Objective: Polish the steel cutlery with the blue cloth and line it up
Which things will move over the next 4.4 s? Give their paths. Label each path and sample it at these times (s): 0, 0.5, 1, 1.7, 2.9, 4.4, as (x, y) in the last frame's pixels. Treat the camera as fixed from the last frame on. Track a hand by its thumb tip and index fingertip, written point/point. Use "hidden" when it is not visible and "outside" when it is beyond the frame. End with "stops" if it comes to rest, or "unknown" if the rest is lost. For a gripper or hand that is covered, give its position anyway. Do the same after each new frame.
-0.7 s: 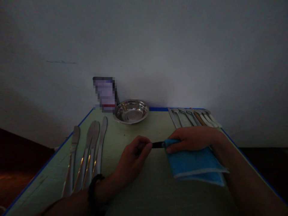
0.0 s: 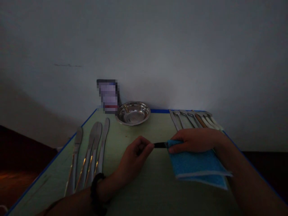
blue cloth: (197, 165) (198, 164) (200, 164) (197, 166) (196, 164) (166, 116)
steel table knife: (166, 145) (167, 144) (169, 142) (166, 146) (165, 144) (161, 135)
left hand: (152, 146)/(150, 151) (149, 144)/(150, 146) (150, 145)/(149, 146) (153, 149)/(151, 153) (150, 144)/(149, 153) (155, 150)/(158, 158)
right hand: (168, 152)/(177, 155) (169, 150)/(176, 153) (171, 149)/(178, 153) (168, 154)/(178, 156) (169, 150)/(178, 154) (176, 104)/(170, 110)

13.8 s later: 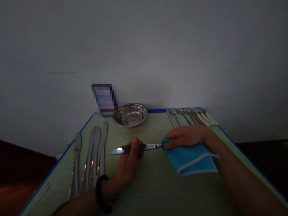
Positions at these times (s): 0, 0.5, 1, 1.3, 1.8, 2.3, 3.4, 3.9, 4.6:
blue cloth: (189, 157) (207, 152) (193, 165) (205, 159) (204, 155) (185, 130) (185, 128) (177, 129) (189, 128)
steel table knife: (146, 147) (150, 140) (154, 148) (153, 143) (157, 128) (151, 104) (140, 102) (147, 113) (138, 113)
left hand: (138, 138)/(140, 152) (143, 139)/(142, 152) (152, 149)/(150, 161) (145, 145)/(146, 155) (153, 128)/(152, 138) (144, 100)/(144, 107) (118, 95)/(120, 98) (142, 110)/(138, 118) (127, 113)/(123, 124)
right hand: (165, 150)/(172, 153) (183, 145)/(190, 147) (166, 154)/(174, 156) (178, 146)/(184, 150) (170, 134)/(178, 141) (167, 111)/(169, 120) (168, 112)/(169, 120) (157, 114)/(160, 122) (168, 115)/(171, 123)

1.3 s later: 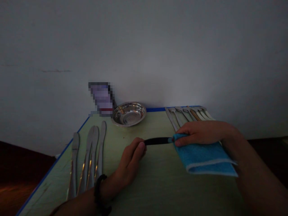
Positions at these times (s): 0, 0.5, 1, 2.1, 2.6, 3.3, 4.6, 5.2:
blue cloth: (203, 157) (202, 153) (183, 129) (183, 126) (175, 128) (187, 126) (183, 128) (176, 129)
steel table knife: (151, 142) (155, 127) (148, 102) (137, 100) (145, 111) (135, 112) (137, 113) (146, 110)
left hand: (142, 144)/(144, 154) (150, 126)/(149, 137) (141, 98)/(141, 106) (115, 94)/(117, 96) (139, 109)/(135, 117) (124, 112)/(120, 123) (126, 111)/(126, 119) (142, 108)/(142, 119)
right hand: (176, 145)/(183, 148) (168, 133)/(176, 140) (164, 109)/(167, 118) (165, 111)/(167, 118) (154, 112)/(158, 121) (166, 114)/(169, 121) (161, 113)/(165, 124) (153, 113)/(160, 123)

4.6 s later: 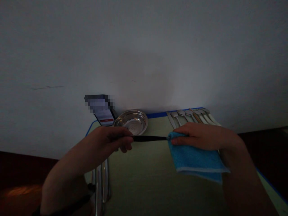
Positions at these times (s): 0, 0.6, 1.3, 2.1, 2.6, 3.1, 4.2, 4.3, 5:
blue cloth: (197, 158) (189, 159) (191, 160) (198, 155) (190, 159) (203, 158) (201, 164) (205, 164) (201, 162)
steel table knife: (144, 138) (154, 136) (153, 139) (142, 132) (158, 138) (149, 138) (154, 140) (149, 138) (158, 134)
left hand: (133, 139)/(133, 146) (150, 136)/(151, 147) (150, 139)/(148, 142) (126, 130)/(127, 131) (162, 141)/(162, 144) (142, 139)/(140, 149) (151, 141)/(152, 144) (143, 137)/(142, 144) (152, 133)/(153, 135)
right hand: (172, 141)/(175, 145) (163, 142)/(169, 145) (165, 144)/(172, 147) (173, 139)/(173, 141) (164, 144)/(170, 146) (179, 138)/(179, 141) (172, 145)/(175, 148) (177, 143)/(178, 146) (173, 143)/(176, 146)

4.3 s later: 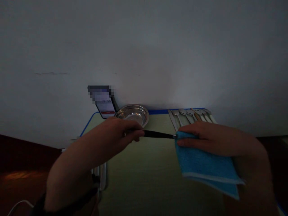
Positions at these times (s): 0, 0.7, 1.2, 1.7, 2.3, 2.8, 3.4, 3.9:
blue cloth: (207, 166) (202, 164) (191, 170) (182, 164) (193, 162) (208, 162) (182, 156) (163, 188)
steel table knife: (149, 134) (159, 131) (164, 136) (159, 133) (147, 124) (143, 123) (134, 109) (105, 122)
left hand: (144, 133)/(142, 139) (154, 130)/(153, 131) (162, 136)/(161, 140) (157, 130)/(155, 133) (141, 121)/(139, 124) (130, 119)/(131, 122) (106, 88)/(108, 94) (45, 88)/(52, 100)
right hand: (178, 142)/(178, 145) (175, 141)/(176, 145) (166, 144)/(169, 145) (161, 142)/(166, 143) (169, 139)/(171, 141) (181, 138)/(185, 143) (166, 137)/(173, 141) (163, 182)/(157, 153)

